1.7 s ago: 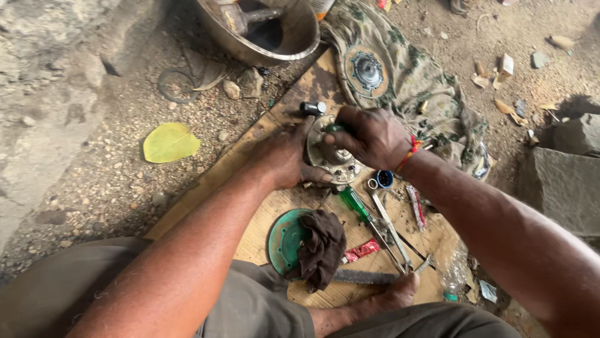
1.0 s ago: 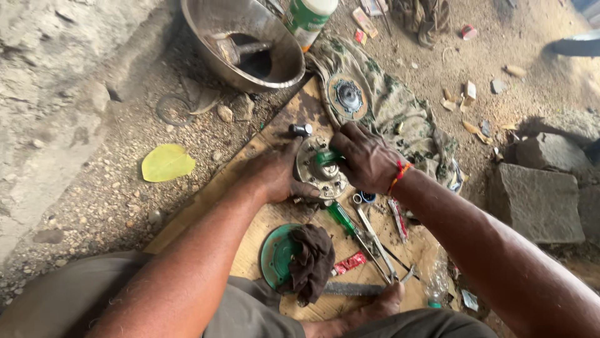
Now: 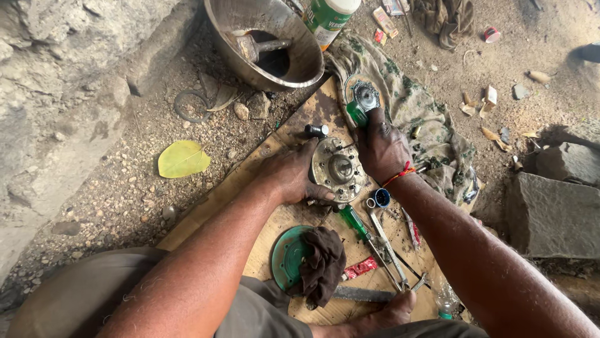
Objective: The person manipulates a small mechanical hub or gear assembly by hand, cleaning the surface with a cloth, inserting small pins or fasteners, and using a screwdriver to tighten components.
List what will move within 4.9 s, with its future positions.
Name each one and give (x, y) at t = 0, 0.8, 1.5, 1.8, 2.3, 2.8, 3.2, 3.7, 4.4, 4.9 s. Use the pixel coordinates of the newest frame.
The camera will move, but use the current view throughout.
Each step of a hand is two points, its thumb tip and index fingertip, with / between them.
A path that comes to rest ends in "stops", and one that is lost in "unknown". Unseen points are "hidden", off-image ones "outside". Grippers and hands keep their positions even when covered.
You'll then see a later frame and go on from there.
green-handled screwdriver: (358, 116) (343, 140) (334, 129) (340, 125) (359, 105) (372, 159) (351, 176) (321, 117) (349, 95) (342, 125)
left hand: (333, 204)/(311, 136) (333, 201)/(309, 136) (333, 202)/(311, 136) (333, 199)/(310, 136) (332, 197)/(312, 136) (329, 199)/(308, 134) (323, 196)/(307, 136) (332, 199)/(316, 137) (297, 179)/(314, 136) (326, 195)/(310, 134)
right hand: (359, 128)/(366, 123) (356, 133)/(355, 131) (345, 132)/(348, 128) (346, 135)/(353, 128) (353, 109)/(352, 90) (382, 188)/(391, 149) (351, 173)/(335, 153) (315, 120)/(311, 110) (337, 92)/(336, 103) (339, 121)/(329, 126)

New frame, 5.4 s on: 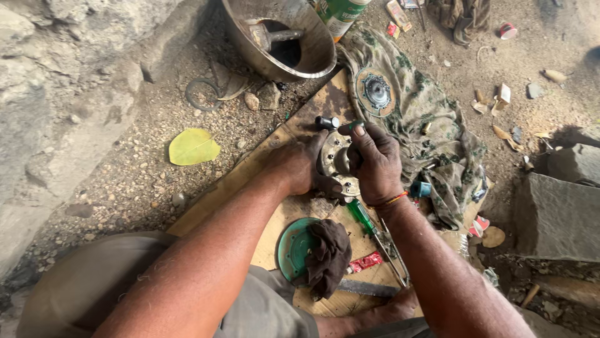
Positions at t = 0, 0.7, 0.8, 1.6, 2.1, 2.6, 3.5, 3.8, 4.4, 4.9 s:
green-handled screwdriver: (353, 128) (345, 116) (346, 117) (369, 168) (370, 180) (356, 174) (319, 176) (322, 179) hidden hidden
left hand: (324, 184)/(321, 125) (341, 194)/(321, 128) (341, 195)/(322, 131) (338, 191)/(318, 125) (312, 176)/(319, 127) (305, 172)/(321, 127) (308, 174)/(320, 134) (323, 182)/(321, 133) (314, 175)/(318, 128) (323, 186)/(318, 132)
right hand: (355, 128)/(341, 132) (346, 114)/(335, 130) (343, 116)/(335, 132) (384, 159)/(382, 149) (403, 207)/(378, 189) (381, 202)/(357, 190) (301, 183)/(323, 173) (309, 189)/(328, 178) (359, 123)/(354, 142) (351, 122)/(349, 141)

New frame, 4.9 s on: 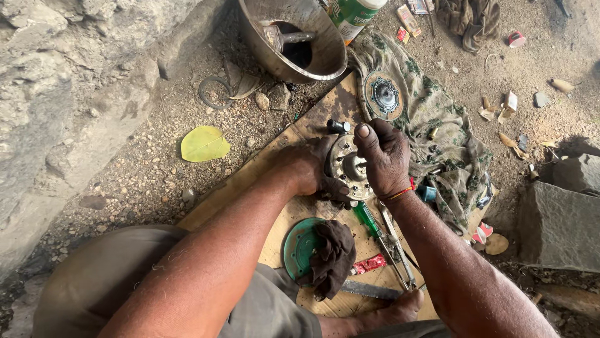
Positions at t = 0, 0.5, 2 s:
left hand: (330, 188)/(326, 134) (321, 181)/(325, 132) (344, 198)/(333, 135)
right hand: (361, 125)/(358, 144) (349, 140)/(357, 153) (375, 169)/(384, 149)

